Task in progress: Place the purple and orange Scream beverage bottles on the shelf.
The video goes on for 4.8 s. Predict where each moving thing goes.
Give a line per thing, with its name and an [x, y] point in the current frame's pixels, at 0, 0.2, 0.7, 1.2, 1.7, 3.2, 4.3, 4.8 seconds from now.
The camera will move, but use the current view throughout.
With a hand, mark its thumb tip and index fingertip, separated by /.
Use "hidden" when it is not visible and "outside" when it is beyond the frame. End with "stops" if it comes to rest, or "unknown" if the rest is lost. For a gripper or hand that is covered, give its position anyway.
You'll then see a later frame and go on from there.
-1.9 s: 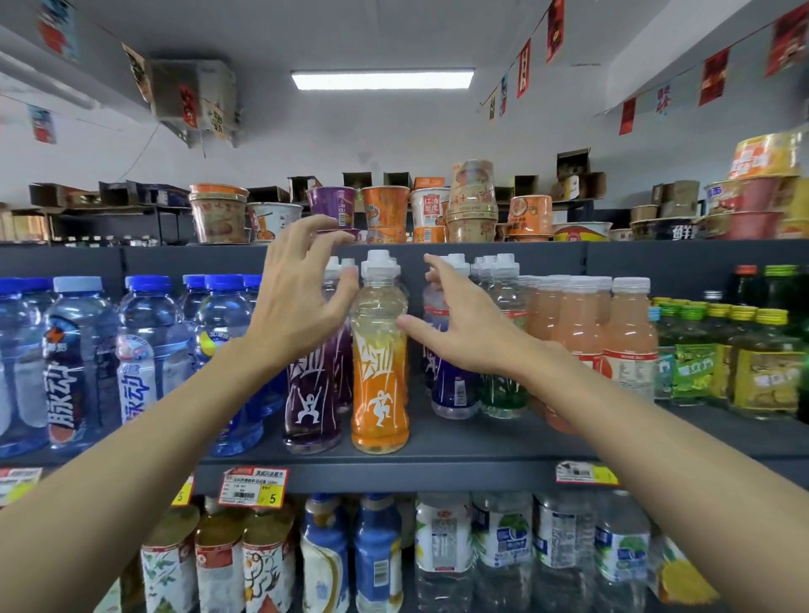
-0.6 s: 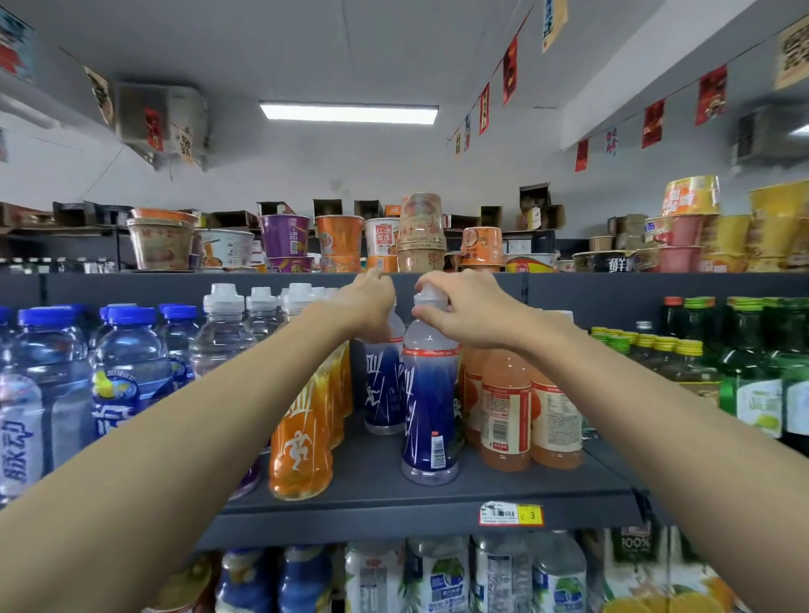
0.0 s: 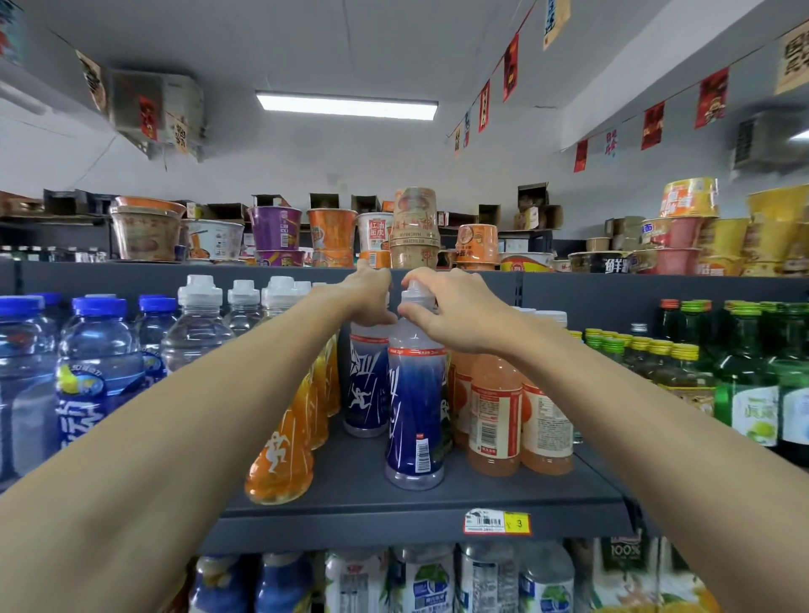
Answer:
blue Scream bottle: [416, 394] [416, 394] [417, 395] [417, 395] [417, 394] [365, 400] [359, 398] [358, 397]
left hand: [392, 316]/[389, 285] [402, 311]/[391, 294] [386, 339]/[380, 291] [385, 350]/[381, 300] [385, 352]/[385, 295] [381, 335]/[378, 274] [389, 358]/[361, 277] [383, 368]/[378, 270]
right hand: [398, 303]/[402, 279] [401, 302]/[406, 279] [400, 302]/[402, 278] [400, 304]/[403, 280] [398, 308]/[402, 283] [364, 374]/[392, 315] [353, 443]/[360, 384] [395, 361]/[395, 324]

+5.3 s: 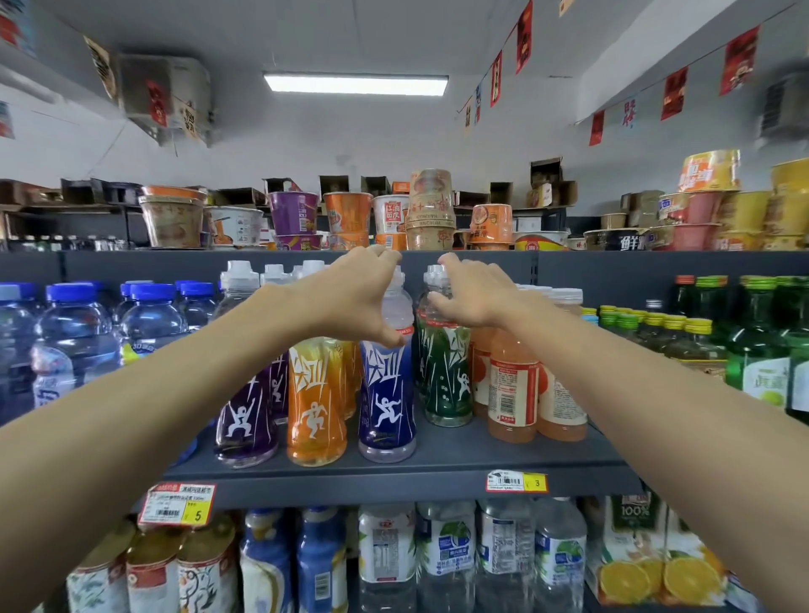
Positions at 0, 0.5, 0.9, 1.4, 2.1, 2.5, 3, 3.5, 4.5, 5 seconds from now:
green Scream bottle: [446, 354] [465, 359] [478, 361] [477, 361] [474, 361] [474, 362] [474, 363] [470, 363] [457, 367] [455, 366]
left hand: [409, 342]/[398, 253] [432, 253]/[423, 222] [429, 279]/[446, 256] [440, 285]/[442, 273] [446, 282]/[434, 280] [449, 283]/[436, 279] [448, 286]/[433, 279] [444, 240]/[428, 257] [409, 271]/[414, 269] [411, 271]/[414, 270]
right hand: [430, 292]/[443, 261] [448, 284]/[445, 267] [456, 288]/[450, 261] [454, 286]/[449, 261] [454, 287]/[447, 264] [455, 287]/[448, 264] [458, 286]/[448, 264] [456, 286]/[444, 262] [448, 297]/[437, 260] [447, 295]/[438, 255]

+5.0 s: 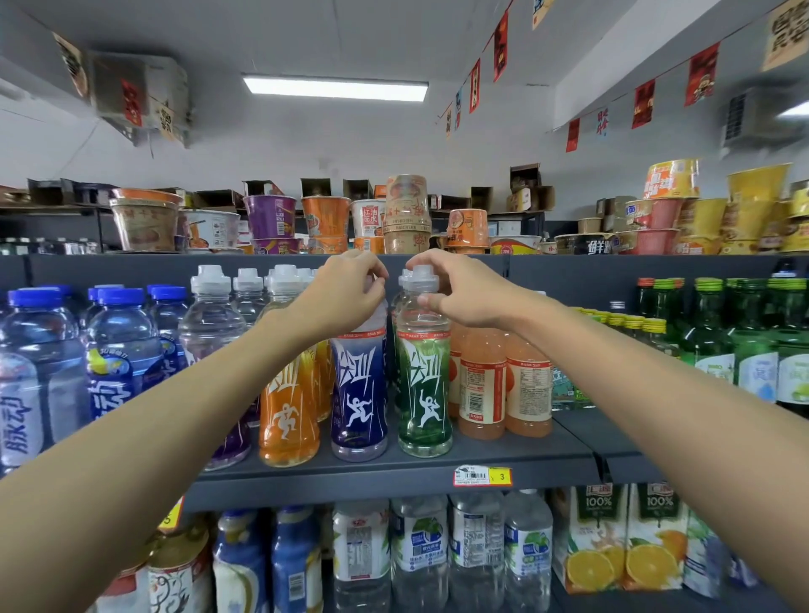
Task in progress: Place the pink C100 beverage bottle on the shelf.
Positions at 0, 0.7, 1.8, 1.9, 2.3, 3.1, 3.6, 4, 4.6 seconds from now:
pink C100 bottle: [482, 369] [486, 370] [527, 382] [528, 381] [531, 381] [530, 381] [530, 381] [532, 381] [499, 372]
left hand: [381, 275]/[384, 274] [457, 282]/[451, 249] [461, 300]/[472, 294] [465, 301]/[470, 294] [481, 309]/[465, 297] [489, 317]/[464, 298] [481, 328]/[472, 296] [495, 274]/[473, 259] [449, 285]/[442, 266]
right hand: [415, 298]/[407, 260] [470, 298]/[466, 292] [517, 309]/[494, 293] [516, 309]/[495, 293] [516, 307]/[493, 292] [517, 307]/[495, 293] [516, 308]/[494, 291] [513, 332]/[495, 289] [473, 324]/[479, 282]

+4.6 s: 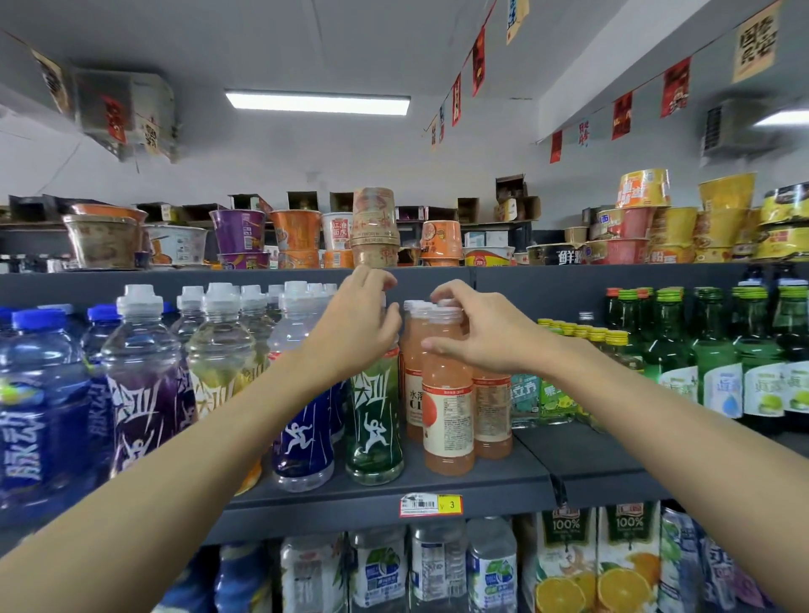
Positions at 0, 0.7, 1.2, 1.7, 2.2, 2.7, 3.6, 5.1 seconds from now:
left hand: [396, 301]/[391, 281] [396, 301]/[392, 281] [397, 301]/[393, 281] [399, 304]/[393, 282] [392, 307]/[391, 288] [459, 306]/[452, 264] [472, 337]/[457, 293] [474, 323]/[486, 302]
right hand: [421, 342]/[430, 298] [427, 351]/[416, 303] [423, 353]/[412, 303] [424, 348]/[412, 302] [423, 347]/[412, 298] [471, 298]/[472, 290] [507, 332]/[490, 310] [526, 346]/[514, 307]

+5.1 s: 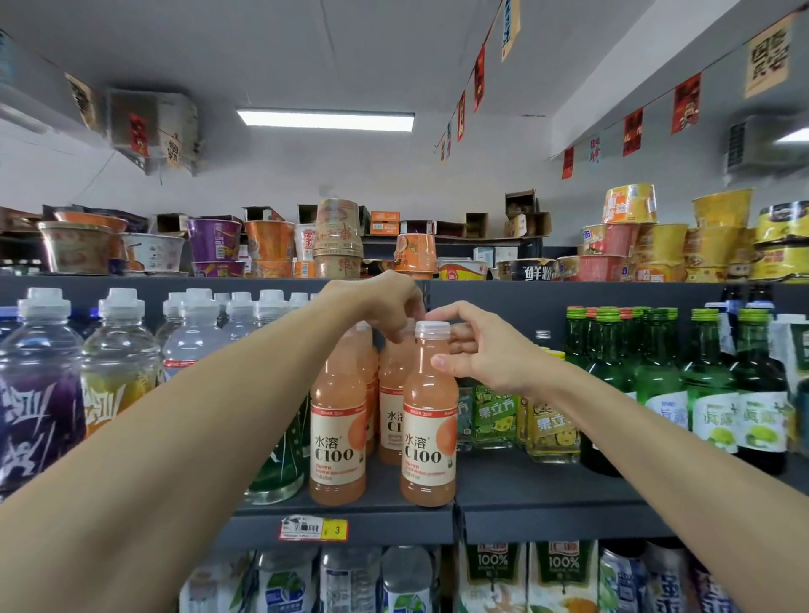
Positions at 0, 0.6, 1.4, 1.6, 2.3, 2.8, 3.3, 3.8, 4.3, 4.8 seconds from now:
pink C100 bottle: [430, 416] [434, 416] [432, 415] [432, 415] [404, 410] stops
pink C100 bottle: [396, 394] [394, 394] [394, 391] [393, 389] [380, 401] stops
left hand: [401, 337]/[419, 316] [405, 342]/[408, 312] [406, 344]/[408, 310] [405, 344]/[408, 311] [370, 315]/[386, 315] [358, 324]/[385, 320] [358, 325]/[380, 329] [367, 361]/[359, 317] [362, 361]/[359, 317] [360, 403]/[344, 348]
right hand: [433, 363]/[427, 321] [442, 363]/[435, 321] [437, 362]/[430, 323] [435, 364]/[429, 322] [400, 379]/[401, 316] [390, 412]/[423, 315] [390, 411]/[422, 316] [389, 434]/[422, 354] [392, 434]/[421, 358] [398, 469]/[448, 386]

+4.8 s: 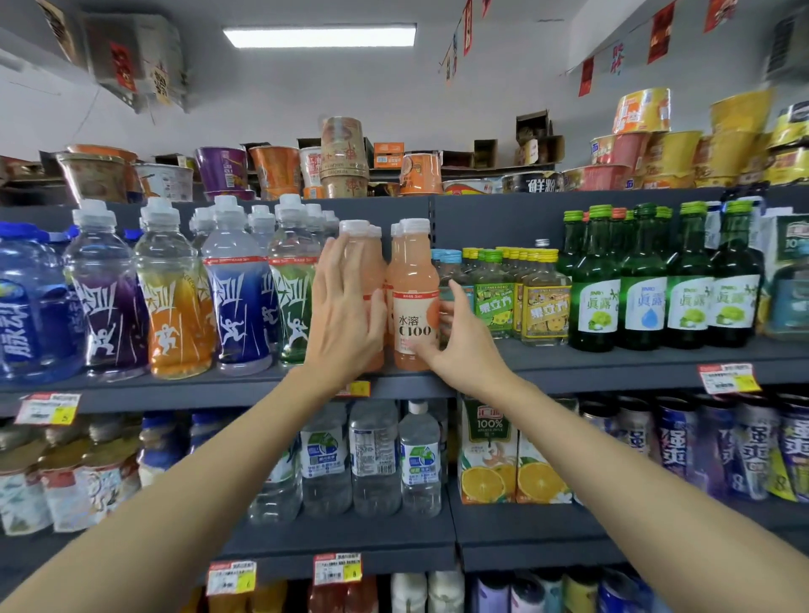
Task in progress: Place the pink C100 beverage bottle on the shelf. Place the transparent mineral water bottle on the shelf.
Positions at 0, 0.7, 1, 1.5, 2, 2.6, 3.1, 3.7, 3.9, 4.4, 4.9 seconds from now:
large clear water bottle: [374, 456] [374, 456] [374, 456] [382, 448] [384, 447] [393, 462] [385, 460] stops
small clear water bottle: [420, 460] [420, 460] [420, 460] [433, 464] [432, 463] [445, 464] [440, 465] stops
left hand: [375, 289]/[358, 242] [366, 479]/[360, 450] [373, 485]/[357, 454] [398, 463]/[370, 442] [404, 452]/[355, 412] [395, 468]/[371, 399] [409, 503]/[364, 463] [414, 518]/[369, 484] [417, 507]/[362, 489] [411, 521]/[384, 482] [404, 526]/[358, 504]
right hand: [409, 343]/[451, 278] [416, 483]/[426, 455] [396, 444]/[438, 428] [422, 475]/[445, 427] [426, 495]/[457, 443] [428, 500]/[465, 465] [429, 507]/[461, 475] [427, 501]/[459, 478] [422, 500]/[454, 481] [424, 501]/[455, 482] [438, 514]/[453, 487]

